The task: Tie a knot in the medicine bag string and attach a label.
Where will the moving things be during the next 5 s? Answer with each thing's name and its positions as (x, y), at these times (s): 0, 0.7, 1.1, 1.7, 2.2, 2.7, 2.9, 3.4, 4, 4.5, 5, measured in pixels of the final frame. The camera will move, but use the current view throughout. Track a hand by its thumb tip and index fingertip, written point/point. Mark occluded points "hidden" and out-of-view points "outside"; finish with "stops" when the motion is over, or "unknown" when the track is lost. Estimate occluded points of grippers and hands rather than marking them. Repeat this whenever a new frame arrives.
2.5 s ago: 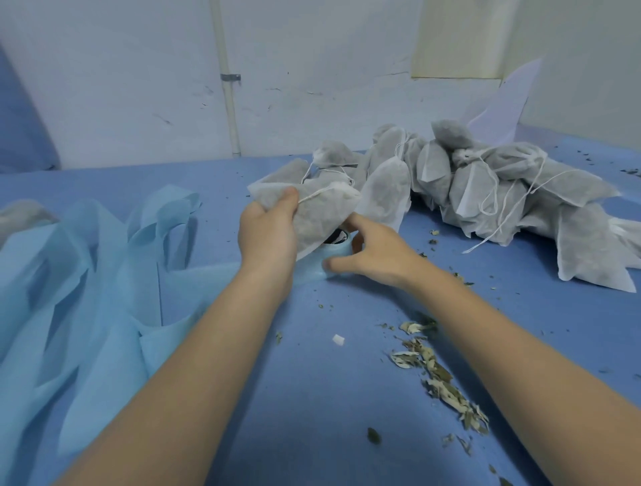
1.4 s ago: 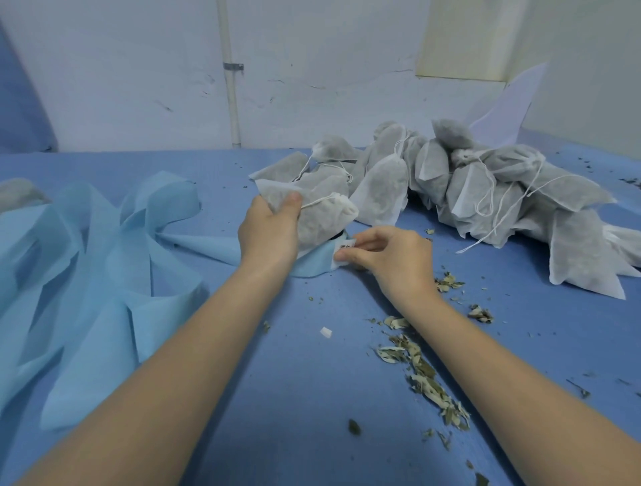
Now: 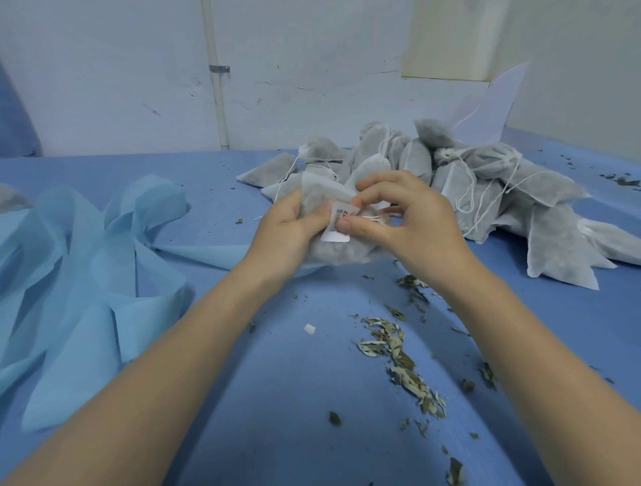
white drawstring medicine bag: (338, 225) (339, 223) (321, 218) hidden hidden hidden hidden hidden hidden hidden hidden
white drawstring medicine bag: (370, 170) (370, 170) (370, 170) (370, 170) (370, 170) (380, 185) (410, 183) (412, 205) (381, 284) (317, 285) (344, 300)
white barcode label: (340, 221) (350, 225) (314, 213) hidden hidden hidden hidden hidden hidden hidden hidden
left hand: (336, 204)/(346, 204) (361, 244)/(357, 215) (302, 190)/(306, 206) (277, 188)/(298, 203) (376, 234)/(382, 226) (372, 227)/(373, 208) (393, 202)/(374, 185) (410, 209)/(383, 226) (404, 279)/(380, 219) (404, 247)/(391, 252) (380, 245)/(396, 252)
right hand: (334, 224)/(345, 212) (341, 194)/(347, 201) (320, 216)/(372, 181) (251, 117)/(233, 135) (379, 198)/(373, 195) (379, 208)/(390, 193) (398, 210)/(411, 192) (407, 240)/(409, 225) (379, 232)/(397, 262) (398, 232)/(402, 256) (416, 248)/(408, 243)

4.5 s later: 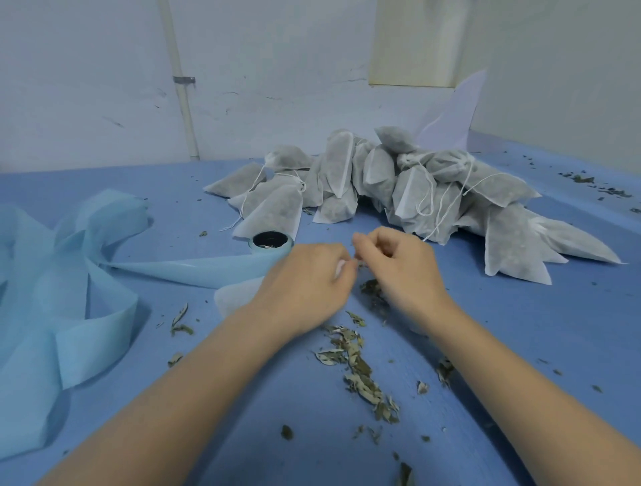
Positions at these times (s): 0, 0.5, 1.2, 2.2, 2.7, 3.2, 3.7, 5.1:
white drawstring medicine bag: (262, 298) (286, 312) (252, 306) (248, 310) (243, 314) (245, 311) (247, 306) (360, 277)
left hand: (360, 253)/(350, 259) (339, 252)/(352, 259) (340, 240)/(339, 258) (342, 251)/(353, 265) (336, 246)/(334, 257) (341, 249)/(343, 240) (330, 243)/(328, 249) (360, 253)/(362, 252)
right hand: (356, 238)/(362, 262) (371, 254)/(363, 249) (346, 267)/(320, 229) (343, 253)/(345, 266) (343, 262)/(340, 262) (350, 253)/(345, 254) (340, 250)/(340, 255) (388, 209)/(388, 212)

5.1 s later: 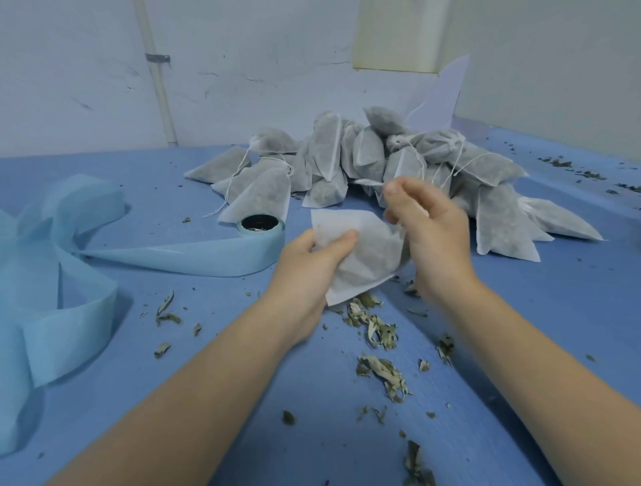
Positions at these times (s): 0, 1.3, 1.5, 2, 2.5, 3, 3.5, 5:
white drawstring medicine bag: (361, 253) (235, 185) (240, 189) (277, 195) (281, 206) (284, 207) (284, 206) (318, 211)
label roll with blue backing strip: (260, 234) (260, 234) (253, 238) (288, 239) (295, 246) (295, 248) (287, 251) hidden
white barcode label: hidden hidden hidden hidden (298, 248) (305, 248) (296, 249) (335, 220)
left hand: (355, 233)/(357, 232) (215, 180)/(211, 177) (219, 183)/(216, 180) (252, 178)/(250, 182) (255, 186)/(251, 194) (254, 188)/(252, 197) (255, 187)/(251, 198) (343, 240)/(326, 202)
right hand: (384, 185)/(384, 188) (276, 246)/(273, 206) (260, 252)/(253, 211) (277, 253)/(286, 232) (293, 254)/(305, 227) (298, 243)/(312, 239) (286, 251)/(302, 255) (329, 186)/(336, 184)

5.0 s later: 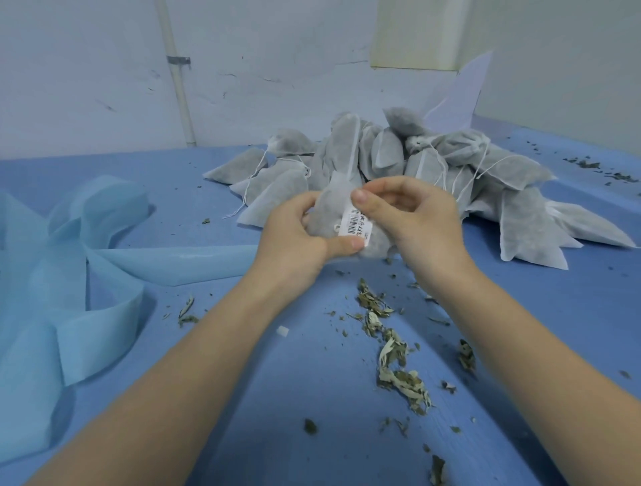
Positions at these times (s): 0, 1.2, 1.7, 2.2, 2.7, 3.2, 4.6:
white drawstring medicine bag: (426, 168) (426, 168) (426, 168) (425, 175) (398, 249) (377, 252) (282, 268)
left hand: (364, 246)/(347, 206) (297, 186)/(316, 193) (406, 209)/(404, 204) (408, 191)/(409, 194) (386, 218)/(389, 222) (347, 219)/(351, 222) (398, 218)/(378, 237)
right hand: (351, 191)/(358, 189) (262, 118)/(227, 148) (442, 184)/(430, 193) (447, 190)/(436, 196) (435, 185)/(423, 181) (433, 193)/(427, 252) (408, 201)/(415, 255)

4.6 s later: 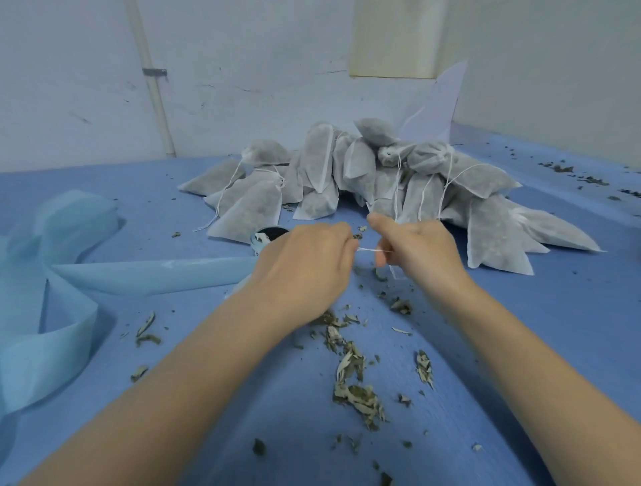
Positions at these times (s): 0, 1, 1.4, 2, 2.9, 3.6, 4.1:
white drawstring medicine bag: (250, 281) (261, 310) (257, 313) (250, 309) (247, 310) (249, 310) (344, 333)
left hand: (357, 230)/(340, 249) (349, 233)/(351, 249) (331, 232)/(341, 249) (354, 246)/(354, 266) (338, 240)/(343, 239) (332, 240)/(332, 241) (325, 215)/(327, 220)
right hand: (370, 212)/(376, 266) (351, 259)/(324, 214) (348, 243)/(362, 239) (348, 251)/(369, 275) (349, 250)/(337, 254) (345, 239)/(345, 242) (345, 227)/(352, 240)

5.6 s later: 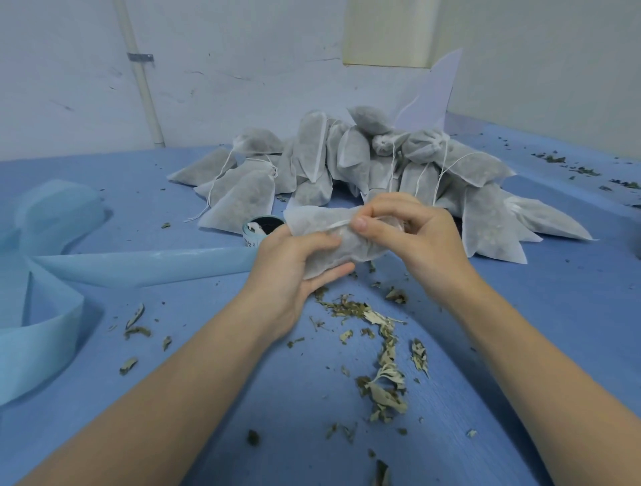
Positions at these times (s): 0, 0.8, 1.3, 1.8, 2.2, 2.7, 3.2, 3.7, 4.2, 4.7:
white drawstring medicine bag: (330, 238) (247, 194) (231, 188) (259, 206) (264, 210) (265, 210) (270, 194) (291, 197) (296, 207) (277, 213)
label roll with blue backing strip: (262, 233) (262, 233) (251, 236) (268, 241) (274, 248) (275, 249) (281, 251) stops
white barcode label: hidden hidden hidden hidden (291, 248) (289, 248) (299, 211) (318, 201) (319, 212) (292, 208)
left hand: (341, 240)/(340, 227) (238, 177)/(223, 176) (214, 174)/(195, 180) (232, 183)/(212, 192) (238, 187)/(216, 198) (236, 186)/(212, 202) (287, 188)/(261, 181) (332, 202)/(295, 187) (326, 219)/(297, 196) (281, 179)/(271, 195)
right hand: (357, 223)/(354, 220) (312, 243)/(310, 214) (255, 255)/(248, 212) (262, 260)/(278, 210) (286, 252)/(294, 232) (283, 251)/(294, 252) (294, 214)/(306, 206) (310, 207)/(325, 165) (319, 187)/(316, 187) (301, 213)/(320, 196)

